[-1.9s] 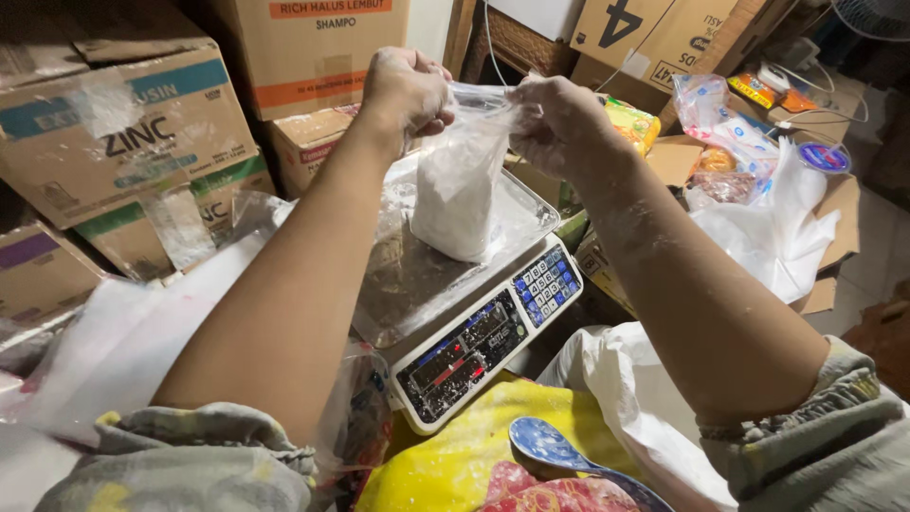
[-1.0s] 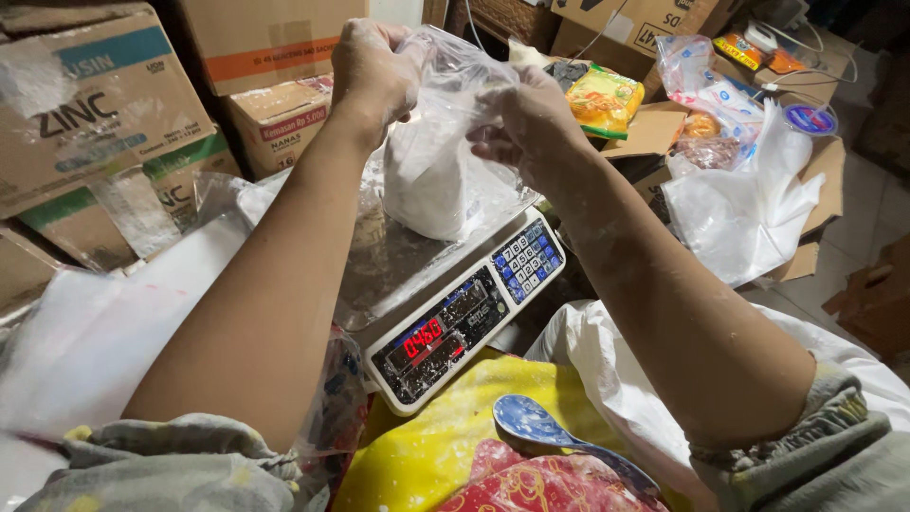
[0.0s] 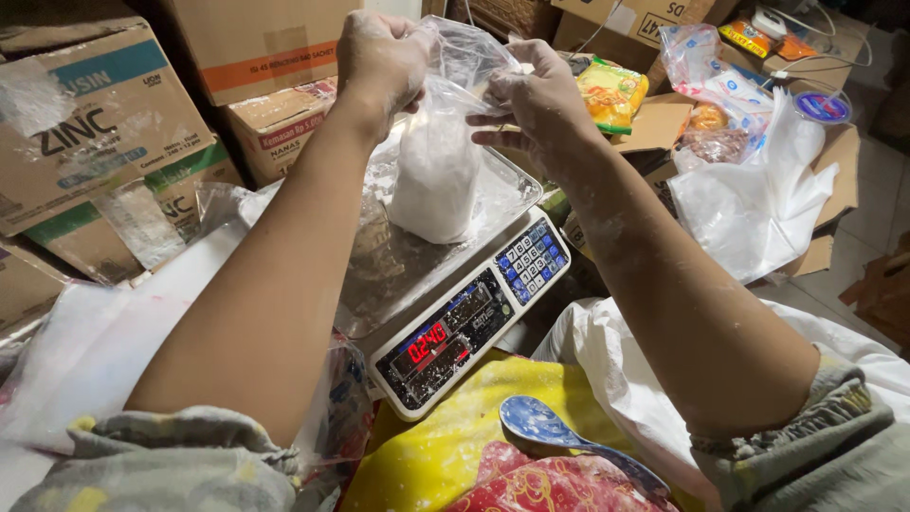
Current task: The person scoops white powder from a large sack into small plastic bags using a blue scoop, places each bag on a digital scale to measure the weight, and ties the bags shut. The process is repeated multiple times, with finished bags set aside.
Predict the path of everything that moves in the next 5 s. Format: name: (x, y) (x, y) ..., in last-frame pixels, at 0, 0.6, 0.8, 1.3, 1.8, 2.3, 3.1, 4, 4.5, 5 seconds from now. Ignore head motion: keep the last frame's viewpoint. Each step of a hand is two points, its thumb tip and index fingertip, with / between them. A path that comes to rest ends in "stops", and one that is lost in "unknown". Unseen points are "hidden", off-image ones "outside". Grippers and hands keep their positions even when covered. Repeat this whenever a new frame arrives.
blue plastic scoop: (552, 430) (552, 430) (552, 430) (560, 419) (704, 368) (734, 338) (643, 317) (654, 321) (662, 323) (724, 332)
left hand: (435, 21)/(432, 55) (362, 74)/(368, 123) (386, 170)/(395, 191) (505, 242)/(499, 255) (619, 279)/(598, 266) (636, 302)/(596, 296) (662, 291)/(621, 263) (665, 351)/(659, 249) (670, 342)/(657, 254) (670, 306)/(649, 263)
right hand: (494, 73)/(501, 47) (542, 297)/(536, 280) (558, 403)/(554, 368) (621, 452)/(624, 458) (804, 433)/(791, 435) (761, 362)/(760, 363) (664, 345)/(667, 333) (607, 340)/(607, 337) (703, 342)/(705, 347) (789, 360)/(782, 358)

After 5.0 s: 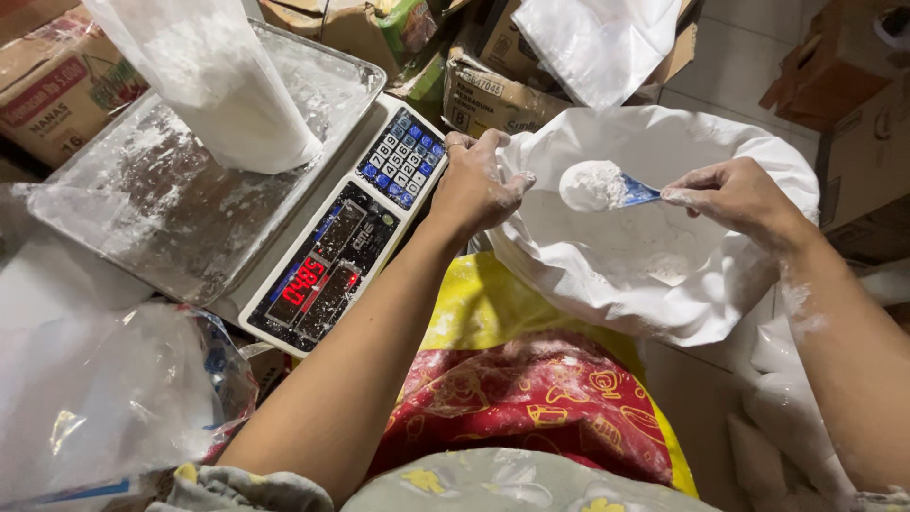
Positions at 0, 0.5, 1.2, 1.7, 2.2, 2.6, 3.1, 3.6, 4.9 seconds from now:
clear plastic bag of white powder: (220, 82) (220, 82) (220, 82) (188, 40) (199, 57) (202, 71) (202, 71) (212, 59) (212, 63)
blue plastic scoop: (611, 188) (622, 180) (429, 6) outside outside outside outside outside outside
left hand: (530, 179)/(503, 140) (520, 181)/(497, 150) (325, 107)/(286, 75) (206, 104)/(116, 67) (217, 137)/(144, 106) (168, 151)/(134, 119) (152, 159)/(140, 129) (222, 130)/(144, 71) (137, 124)/(123, 94)
right hand: (671, 196)/(668, 196) (688, 191)/(684, 195) outside/(548, 2) outside outside outside outside outside (441, 5)/(444, 2)

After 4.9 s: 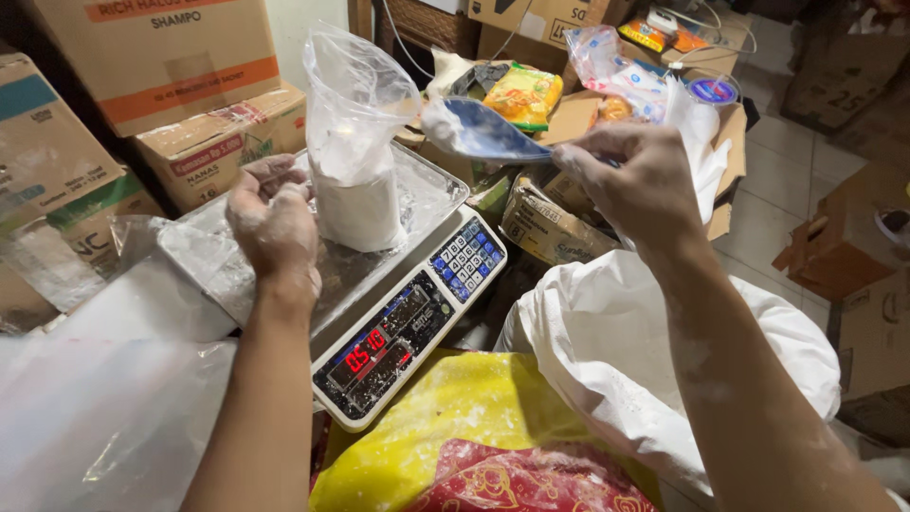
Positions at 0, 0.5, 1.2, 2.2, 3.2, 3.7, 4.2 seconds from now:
blue plastic scoop: (483, 134) (656, 267) (678, 311) (448, 366) (493, 329) (493, 322) (492, 301)
left hand: (295, 187)/(294, 165) (537, 293)/(552, 273) (575, 352)/(582, 318) (433, 351)/(411, 303) (490, 306)/(488, 282) (486, 292)/(464, 263) (504, 303)/(482, 318)
right hand: (563, 154)/(561, 150) (733, 299)/(733, 303) (732, 361)/(726, 346) (478, 391)/(467, 379) (506, 336)/(498, 331) (512, 340)/(506, 329) (511, 342)/(507, 333)

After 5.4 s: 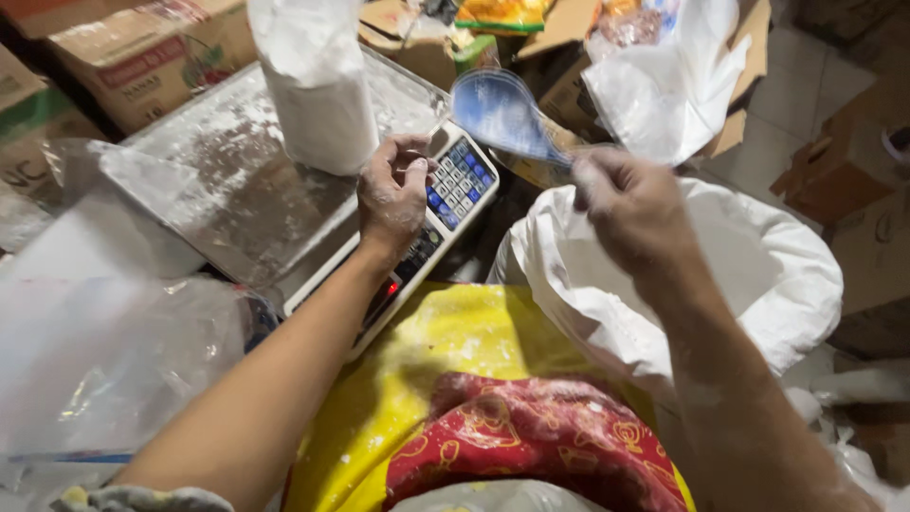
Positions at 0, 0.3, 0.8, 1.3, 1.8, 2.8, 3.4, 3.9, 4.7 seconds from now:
clear plastic bag of white powder: (316, 82) (316, 82) (305, 58) (308, 60) (327, 57) stops
blue plastic scoop: (505, 119) outside outside outside outside (723, 251) (852, 134) (736, 57) outside
left hand: (418, 161)/(427, 142) (373, 136)/(347, 98) (328, 105)/(245, 59) (362, 131)/(283, 98) (446, 165)/(411, 141) (511, 222)/(502, 196) (510, 222)/(503, 197) (476, 221)/(467, 199) (295, 20)/(258, 42)
right hand: (581, 165)/(566, 186) outside outside outside (531, 6)/(520, 23) (772, 314)/(782, 304) (803, 248)/(796, 241) (703, 111)/(714, 85) outside

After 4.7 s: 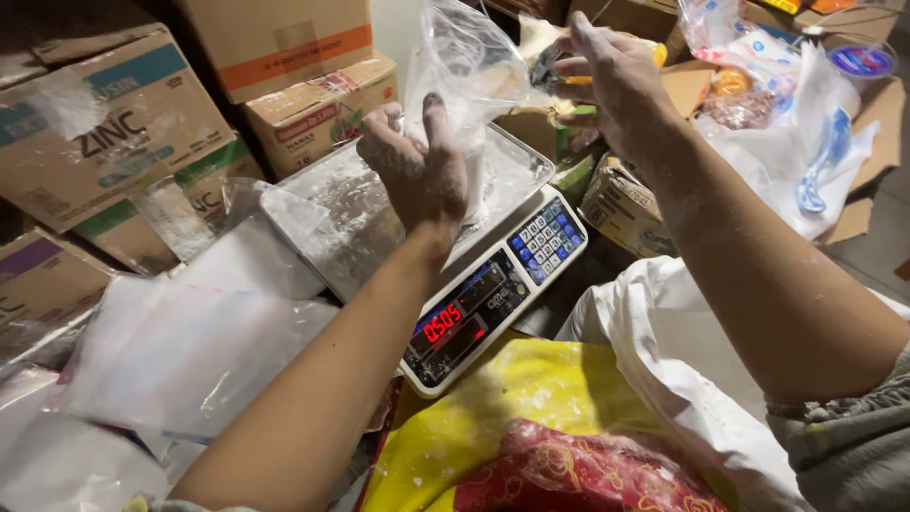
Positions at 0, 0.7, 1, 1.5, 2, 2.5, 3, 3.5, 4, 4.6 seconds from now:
clear plastic bag of white powder: (458, 114) (446, 125) (440, 110) (435, 135) (442, 145) (452, 160) (452, 196) (431, 308) (553, 263) (700, 207)
left hand: (435, 97)/(399, 110) (403, 18)/(401, 21) outside outside/(389, 2) (428, 19)/(408, 6) (466, 116)/(447, 124) (483, 143)/(507, 124) (527, 229)/(546, 249) (547, 414)/(611, 430) (612, 10)/(612, 31)
right hand: (574, 28)/(559, 47) (517, 28)/(494, 10) outside (469, 105)/(476, 64) (448, 81)/(433, 90) (450, 70)/(439, 53) (418, 161)/(387, 54) (520, 254)/(575, 177) (754, 391)/(739, 357) (622, 120)/(573, 126)

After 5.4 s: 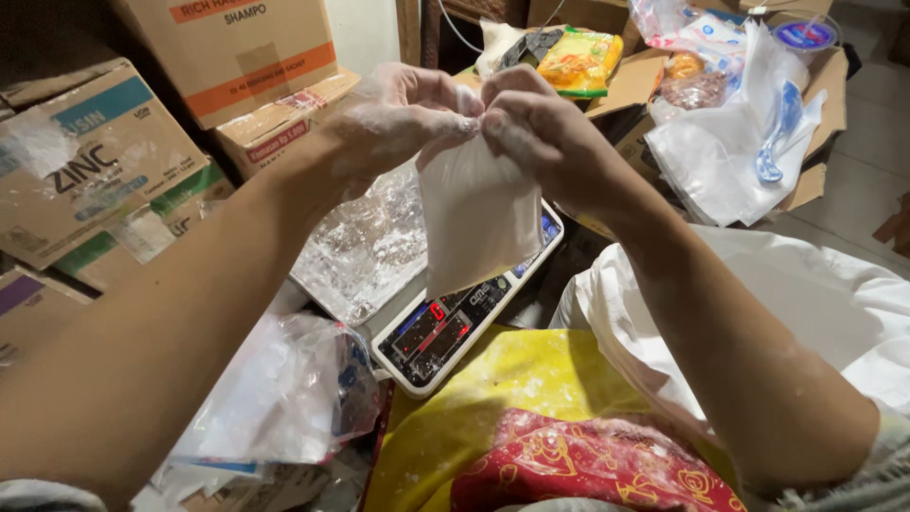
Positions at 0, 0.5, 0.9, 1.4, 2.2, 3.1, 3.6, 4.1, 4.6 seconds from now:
clear plastic bag of white powder: (479, 206) (411, 216) (397, 236) (383, 222) (406, 223) (404, 212) (400, 218) (401, 217) (412, 216)
left hand: (472, 130)/(477, 120) (403, 146)/(402, 138) (374, 157)/(383, 137) (354, 141)/(333, 122) (365, 142)/(334, 123) (386, 142)/(385, 144) (377, 134)/(373, 140) (372, 148)/(385, 137) (404, 156)/(413, 147)
right hand: (494, 118)/(494, 145) (421, 116)/(413, 135) (379, 160)/(383, 138) (375, 146)/(407, 124) (395, 141)/(426, 104) (407, 153)/(395, 105) (398, 148)/(408, 148) (381, 120)/(403, 148) (406, 100)/(417, 151)

